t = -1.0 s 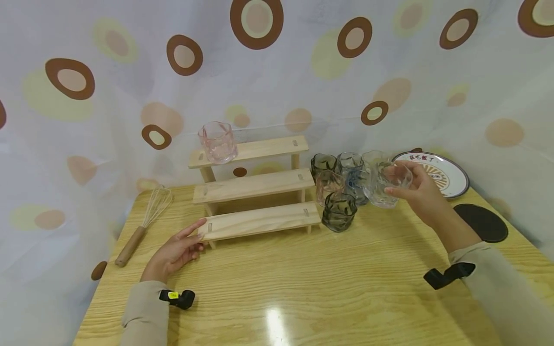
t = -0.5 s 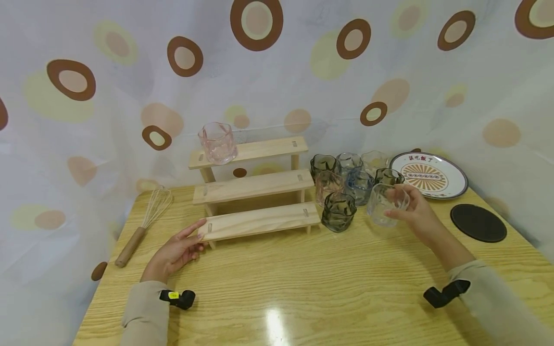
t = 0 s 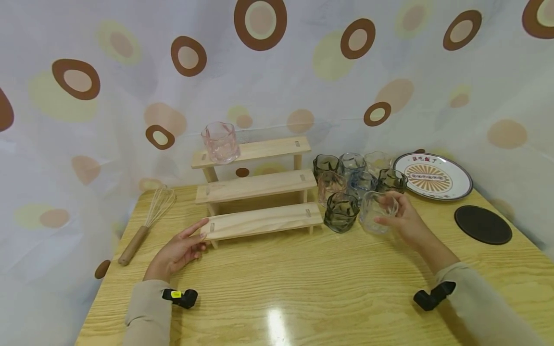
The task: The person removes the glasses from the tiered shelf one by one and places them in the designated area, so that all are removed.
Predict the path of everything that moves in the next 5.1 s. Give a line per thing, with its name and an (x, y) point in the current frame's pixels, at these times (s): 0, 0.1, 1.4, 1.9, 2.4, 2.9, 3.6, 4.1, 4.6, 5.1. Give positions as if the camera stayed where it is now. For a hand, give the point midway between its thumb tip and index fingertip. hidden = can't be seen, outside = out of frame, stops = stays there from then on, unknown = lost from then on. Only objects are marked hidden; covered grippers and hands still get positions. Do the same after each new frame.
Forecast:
right hand: (381, 204) (379, 204) (374, 203) (380, 201) (393, 183) (365, 150) (274, 135) (240, 132) (226, 132) (224, 135)

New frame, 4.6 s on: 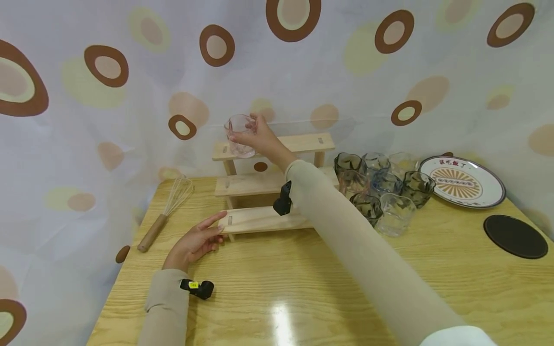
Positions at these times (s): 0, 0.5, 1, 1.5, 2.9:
pink faceted glass: (242, 136) (242, 137) (256, 138) (305, 143) (453, 205)
right hand: (249, 126) (246, 129) (261, 131) (307, 135) (453, 197)

